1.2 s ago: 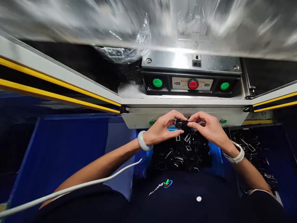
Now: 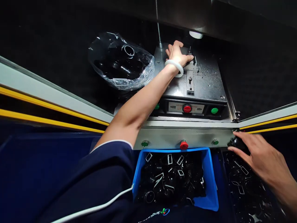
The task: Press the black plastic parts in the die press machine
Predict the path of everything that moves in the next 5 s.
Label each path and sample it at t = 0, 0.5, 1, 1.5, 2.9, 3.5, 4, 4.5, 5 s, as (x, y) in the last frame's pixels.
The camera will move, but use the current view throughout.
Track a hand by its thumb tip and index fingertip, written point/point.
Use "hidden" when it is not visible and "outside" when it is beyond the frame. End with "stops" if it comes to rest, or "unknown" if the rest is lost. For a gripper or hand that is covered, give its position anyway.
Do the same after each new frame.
black plastic part: (190, 56) (187, 61) (187, 61) (187, 61) (187, 61) (187, 61) (187, 61) (187, 61) (189, 56)
black plastic part: hidden hidden hidden hidden (164, 150) (174, 146) (176, 144) (178, 131) (176, 63)
small black plastic insert: hidden hidden hidden hidden hidden (196, 145) (187, 144) hidden hidden
left hand: (192, 56)/(184, 47) (149, 142)/(150, 135) (147, 143)/(150, 133) (165, 159)/(159, 159) (162, 143)/(162, 145) (168, 147)/(170, 141) (173, 146)/(174, 139) (181, 130)/(180, 126) (176, 54)/(173, 58)
right hand: (233, 149)/(234, 134) (217, 142)/(215, 141) (216, 144)/(212, 142) (202, 167)/(199, 169) (199, 150)/(197, 147) (195, 149)/(199, 150) (189, 143)/(190, 140) (188, 123)/(185, 122) (182, 42)/(189, 49)

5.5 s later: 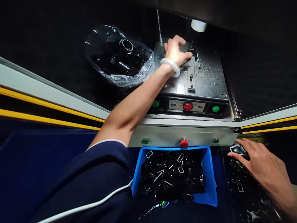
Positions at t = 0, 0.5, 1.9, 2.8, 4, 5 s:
black plastic part: (191, 53) (188, 63) (188, 63) (188, 63) hidden hidden
black plastic part: hidden hidden hidden (177, 141) (192, 53) hidden
left hand: (189, 55)/(186, 47) (149, 142)/(149, 134) (150, 161)/(154, 160) (182, 142)/(182, 137) (188, 58)/(185, 50) (155, 147)/(159, 144)
right hand: (230, 154)/(233, 138) (218, 141)/(215, 140) (204, 166)/(198, 164) (183, 140)/(183, 140) (230, 155)/(231, 141) (216, 142)/(214, 139)

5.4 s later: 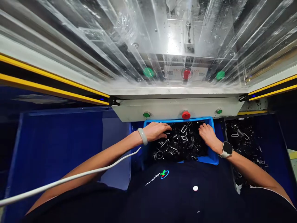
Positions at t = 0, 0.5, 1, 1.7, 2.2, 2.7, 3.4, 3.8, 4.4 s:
black plastic part: hidden (159, 127) (181, 118) (179, 82) outside outside outside stops
left hand: (168, 135)/(171, 131) (163, 130)/(163, 124) (179, 118)/(182, 114) (187, 84)/(186, 77) outside outside (150, 112)/(148, 106) (153, 114)/(155, 110) unknown
right hand: (204, 131)/(200, 133) (203, 125)/(202, 122) (186, 118)/(187, 118) (187, 83)/(192, 83) outside (236, 118)/(240, 105) (221, 111)/(221, 111) (219, 114)/(218, 112) (202, 129)/(199, 128)

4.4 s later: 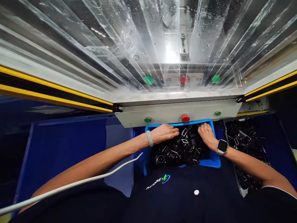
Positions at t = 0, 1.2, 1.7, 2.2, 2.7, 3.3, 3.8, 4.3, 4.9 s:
black plastic part: hidden (178, 124) (178, 104) (163, 17) outside hidden hidden hidden hidden
right hand: (203, 132)/(199, 130) (198, 126)/(197, 123) (183, 107)/(187, 107) outside (231, 120)/(234, 105) (219, 113)/(217, 112) (210, 120)/(208, 119) (204, 130)/(201, 131) (199, 130)/(194, 127)

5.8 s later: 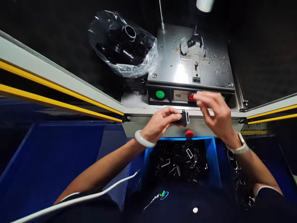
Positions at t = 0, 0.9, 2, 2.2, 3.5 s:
right hand: (198, 103)/(192, 96) (241, 138)/(243, 123) (209, 146)/(205, 145) (203, 147)/(200, 146) (190, 142)/(190, 142)

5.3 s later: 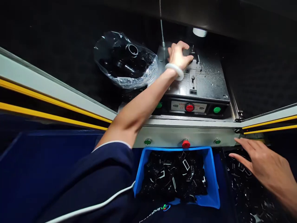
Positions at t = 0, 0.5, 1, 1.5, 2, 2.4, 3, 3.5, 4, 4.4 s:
black plastic part: hidden hidden hidden hidden (170, 157) (176, 154) (180, 143) (177, 65) (191, 53) (191, 61)
right hand: (231, 151)/(232, 139) (219, 142)/(219, 141) (217, 144)/(216, 141) (203, 166)/(198, 164) (198, 164)/(200, 163) (189, 157)/(191, 158) (185, 140)/(186, 141) (184, 46)/(198, 51) (235, 157)/(233, 140) (219, 142)/(218, 141)

